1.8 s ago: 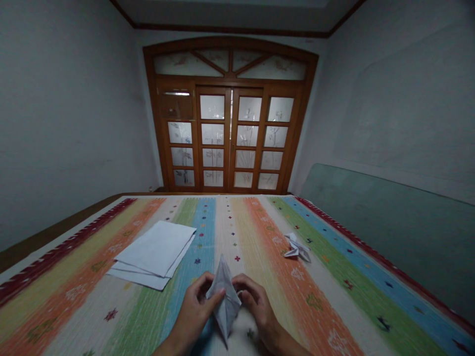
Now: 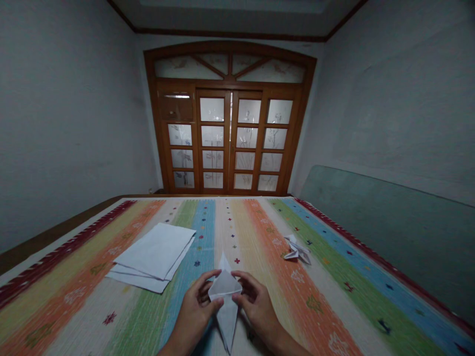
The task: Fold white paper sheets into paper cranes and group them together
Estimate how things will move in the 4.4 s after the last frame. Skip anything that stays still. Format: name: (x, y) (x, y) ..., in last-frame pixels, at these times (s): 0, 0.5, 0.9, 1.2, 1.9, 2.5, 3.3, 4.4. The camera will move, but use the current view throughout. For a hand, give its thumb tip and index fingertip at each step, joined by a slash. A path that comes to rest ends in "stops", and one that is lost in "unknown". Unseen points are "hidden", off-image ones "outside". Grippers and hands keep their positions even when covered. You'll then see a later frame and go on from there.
partly folded white origami paper: (226, 298) (224, 286) (223, 296) (224, 302) (227, 306) (227, 308) (226, 308) (227, 302)
left hand: (226, 300)/(222, 274) (215, 293)/(222, 290) (215, 295)/(222, 293) (218, 292)/(217, 275) (211, 306)/(222, 286) (213, 299)/(220, 296) (214, 297)/(221, 294) (219, 298)/(220, 306)
right hand: (229, 296)/(229, 276) (239, 292)/(234, 294) (236, 296)/(233, 301) (229, 301)/(227, 285) (242, 297)/(232, 284) (242, 299)/(236, 295) (239, 300)/(230, 294) (233, 301)/(233, 306)

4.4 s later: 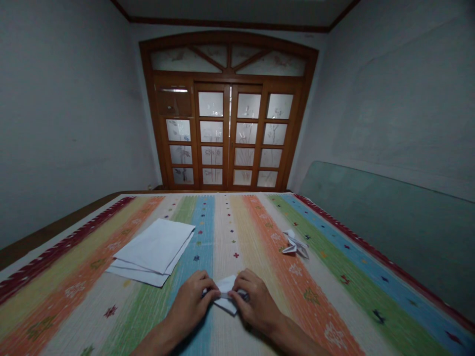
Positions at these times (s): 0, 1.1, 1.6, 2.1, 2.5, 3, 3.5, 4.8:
left hand: (218, 291)/(219, 299) (214, 294)/(222, 284) (215, 293)/(226, 287) (214, 297)/(222, 300) (210, 292)/(214, 296) (216, 298)/(224, 300) (217, 295)/(224, 295) (207, 296)/(215, 304)
right hand: (232, 293)/(232, 299) (237, 296)/(229, 274) (237, 296)/(231, 290) (234, 294)/(227, 297) (231, 304)/(229, 295) (234, 304)/(225, 299) (236, 295)/(225, 294) (239, 294)/(230, 299)

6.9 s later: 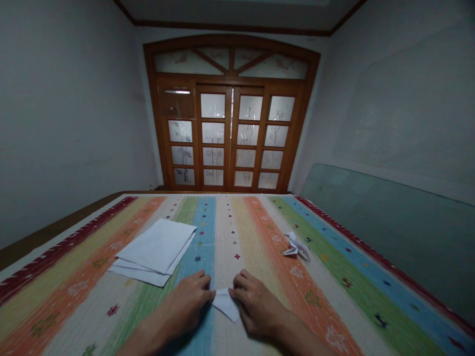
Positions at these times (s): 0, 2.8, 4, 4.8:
left hand: (203, 297)/(211, 306) (227, 298)/(225, 305) stops
right hand: (237, 304)/(230, 304) (243, 305)/(228, 298) (237, 315)/(232, 313) (240, 314)/(231, 305)

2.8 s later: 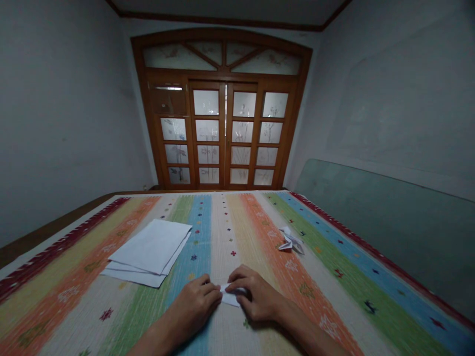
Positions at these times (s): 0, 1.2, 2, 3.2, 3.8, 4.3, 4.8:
partly folded white origami paper: (229, 296) (226, 294) (228, 296) (226, 286) (225, 290) stops
left hand: (223, 295)/(222, 302) (222, 298)/(223, 305) (222, 298)/(223, 302) (228, 295)/(218, 265) (224, 294)/(222, 268) (225, 291)/(223, 272) (218, 290)/(217, 289)
right hand: (239, 300)/(224, 295) (233, 310)/(229, 309) (236, 310)/(228, 301) (228, 281)/(232, 263) (226, 287)/(230, 268) stops

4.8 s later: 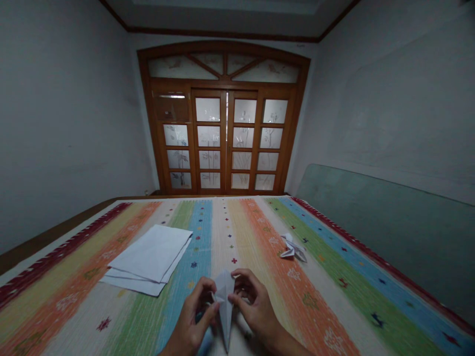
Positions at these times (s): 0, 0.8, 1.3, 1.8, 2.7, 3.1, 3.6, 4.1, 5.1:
left hand: (219, 300)/(217, 298) (224, 297)/(217, 305) (223, 297)/(218, 288) (222, 296)/(217, 281) (223, 300)/(221, 285) (222, 308)/(225, 283) (219, 303)/(223, 279) (220, 290)/(222, 292) (220, 291)/(220, 280)
right hand: (226, 296)/(229, 278) (232, 293)/(228, 294) (227, 306)/(227, 297) (225, 302)/(233, 302) (229, 286)/(237, 277) (234, 287)/(231, 286) (233, 297)/(228, 281) (229, 288)/(228, 297) (226, 293)/(230, 281)

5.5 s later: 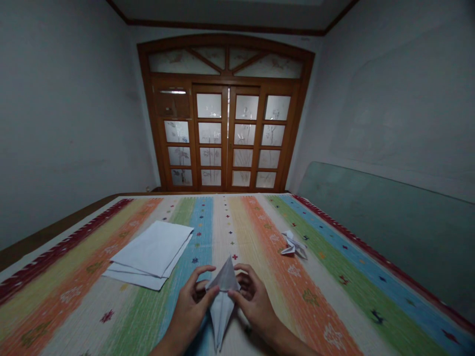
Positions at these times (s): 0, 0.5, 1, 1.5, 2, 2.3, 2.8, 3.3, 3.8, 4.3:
left hand: (221, 285)/(217, 272) (215, 290)/(217, 284) (214, 297)/(221, 284) (214, 297)/(221, 293) (211, 304)/(221, 307) (210, 301)/(222, 302) (215, 285)/(207, 276) (218, 283)/(213, 278) (221, 283)/(210, 286) (221, 290)/(219, 289)
right hand: (225, 291)/(230, 272) (239, 287)/(236, 290) (242, 289)/(236, 296) (243, 290)/(235, 295) (238, 291)/(231, 294) (237, 292)/(231, 294) (229, 288)/(232, 291) (231, 283)/(239, 295) (229, 291)/(232, 297) (225, 288)/(224, 290)

